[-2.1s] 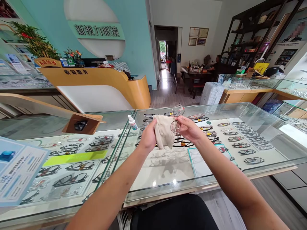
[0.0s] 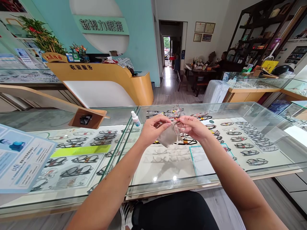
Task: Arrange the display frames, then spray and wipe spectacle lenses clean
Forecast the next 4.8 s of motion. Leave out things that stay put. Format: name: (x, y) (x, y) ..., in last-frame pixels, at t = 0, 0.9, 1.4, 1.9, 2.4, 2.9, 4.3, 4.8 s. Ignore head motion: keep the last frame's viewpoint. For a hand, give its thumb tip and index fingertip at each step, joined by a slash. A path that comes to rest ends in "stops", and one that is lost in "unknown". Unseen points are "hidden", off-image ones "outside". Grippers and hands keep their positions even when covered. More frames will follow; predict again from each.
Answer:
beige cleaning cloth: (168, 135) (169, 136) (170, 137) (167, 136) (167, 135) (166, 134) (163, 132) (162, 131)
left hand: (173, 123)/(170, 124) (173, 124)/(172, 125) (173, 122)/(171, 123) (170, 120)/(167, 123) (168, 120)/(167, 122) (167, 122)/(165, 123) (161, 113)/(157, 116) (161, 113)/(157, 116)

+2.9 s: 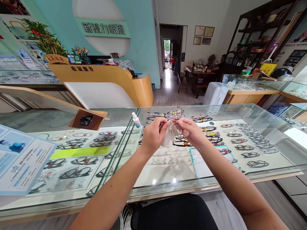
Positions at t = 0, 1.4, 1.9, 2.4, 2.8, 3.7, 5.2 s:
left hand: (168, 123)/(166, 124) (162, 114)/(158, 117) (163, 114)/(159, 118) (168, 119)/(163, 122) (167, 119)/(163, 121) (172, 126)/(170, 127) (175, 124)/(170, 128)
right hand: (177, 121)/(177, 125) (184, 120)/(183, 124) (182, 121)/(179, 125) (181, 124)/(179, 127) (181, 123)/(178, 124) (178, 121)/(178, 125) (178, 121)/(179, 125)

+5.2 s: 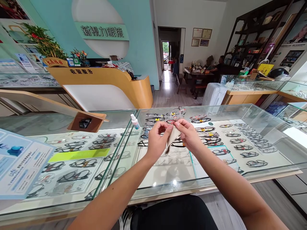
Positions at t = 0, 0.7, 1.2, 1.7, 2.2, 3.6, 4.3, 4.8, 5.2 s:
round thin-rimmed eyeglasses: (176, 119) (177, 119) (176, 119) (177, 119) (177, 119) (175, 120) (176, 119) (172, 127) (170, 128)
beige cleaning cloth: (172, 136) (173, 137) (173, 135) (173, 134) (173, 132) (169, 134) (174, 134) (164, 127) (161, 125)
left hand: (173, 125)/(169, 129) (178, 127)/(172, 130) (177, 127)/(174, 131) (180, 131)/(173, 131) (180, 132)/(176, 130) (175, 124)/(175, 127) (172, 124)/(173, 132) (159, 116)/(164, 123) (156, 114)/(164, 118)
right hand: (176, 122)/(177, 126) (177, 122)/(178, 126) (178, 121)/(177, 124) (179, 120)/(178, 124) (179, 120)/(179, 124) (176, 122)/(176, 127) (178, 121)/(177, 125) (172, 127)/(173, 131) (170, 129)/(173, 132)

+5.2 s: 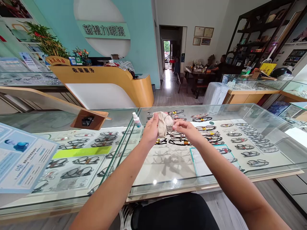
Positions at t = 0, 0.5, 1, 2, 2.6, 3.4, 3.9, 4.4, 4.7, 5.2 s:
round thin-rimmed eyeglasses: (172, 126) (172, 127) (173, 125) (180, 93) (176, 93) (172, 90) (172, 89) (174, 86) (181, 78) (180, 87)
beige cleaning cloth: (163, 123) (166, 127) (167, 126) (165, 94) (166, 96) (165, 94) (165, 89) (163, 87) (145, 81) (155, 90)
left hand: (158, 112)/(166, 117) (166, 116)/(169, 119) (173, 121)/(171, 122) (176, 81)/(169, 86) (170, 76)/(165, 92) (169, 78)/(166, 84) (173, 80)/(168, 77) (151, 64)/(163, 73) (157, 72)/(155, 82) (182, 97)/(165, 72)
right hand: (172, 126)/(174, 130) (171, 128)/(174, 132) (173, 125)/(176, 130) (175, 78)/(179, 96) (172, 88)/(172, 102) (168, 87)/(173, 100) (170, 83)/(170, 95) (175, 78)/(175, 89) (184, 70)/(183, 84) (180, 77)/(185, 94)

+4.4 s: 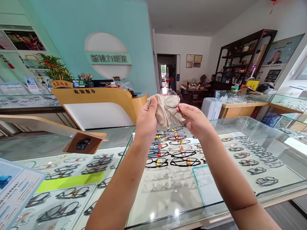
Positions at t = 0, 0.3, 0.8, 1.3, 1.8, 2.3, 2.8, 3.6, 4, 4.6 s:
round thin-rimmed eyeglasses: (176, 109) (182, 103) (182, 111) (167, 95) (170, 94) (173, 93) (173, 94) (171, 96) (170, 97) (171, 95)
beige cleaning cloth: (166, 111) (149, 107) (159, 115) (137, 112) (139, 111) (144, 111) (143, 110) (142, 110) (141, 109) (142, 107)
left hand: (157, 94)/(165, 99) (161, 99)/(158, 106) (184, 120)/(168, 99) (164, 104)/(135, 89) (164, 104)/(143, 95) (166, 105)/(151, 96) (166, 103)/(153, 99) (167, 103)/(150, 99) (168, 103)/(149, 97) (164, 102)/(150, 96)
right hand: (177, 103)/(176, 111) (185, 97)/(184, 107) (182, 104)/(186, 117) (180, 111)/(193, 88) (185, 106)/(197, 86) (187, 104)/(194, 91) (186, 103)/(192, 96) (184, 105)/(188, 99) (181, 107)/(187, 105) (183, 105)/(191, 97)

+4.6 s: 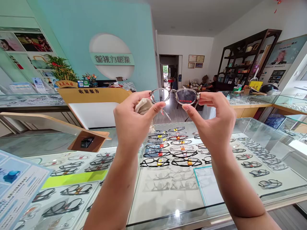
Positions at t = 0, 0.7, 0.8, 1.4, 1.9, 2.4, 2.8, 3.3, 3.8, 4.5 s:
beige cleaning cloth: (144, 107) (144, 107) (145, 108) (147, 108) (147, 108) (147, 109) (148, 108) (153, 110) stops
left hand: (166, 102)/(152, 95) (169, 101)/(152, 98) (169, 102)/(152, 99) (171, 102)/(152, 96) (169, 101)/(155, 98) (170, 103)/(153, 98) (170, 102)/(155, 95) (169, 101)/(155, 89) unknown
right hand: (185, 105)/(193, 96) (187, 104)/(193, 96) (187, 104)/(192, 97) (188, 105)/(192, 97) (188, 104)/(196, 97) (188, 104)/(193, 100) (188, 104)/(196, 93) (191, 106)/(196, 84) (197, 98)/(192, 85) (204, 94)/(197, 86)

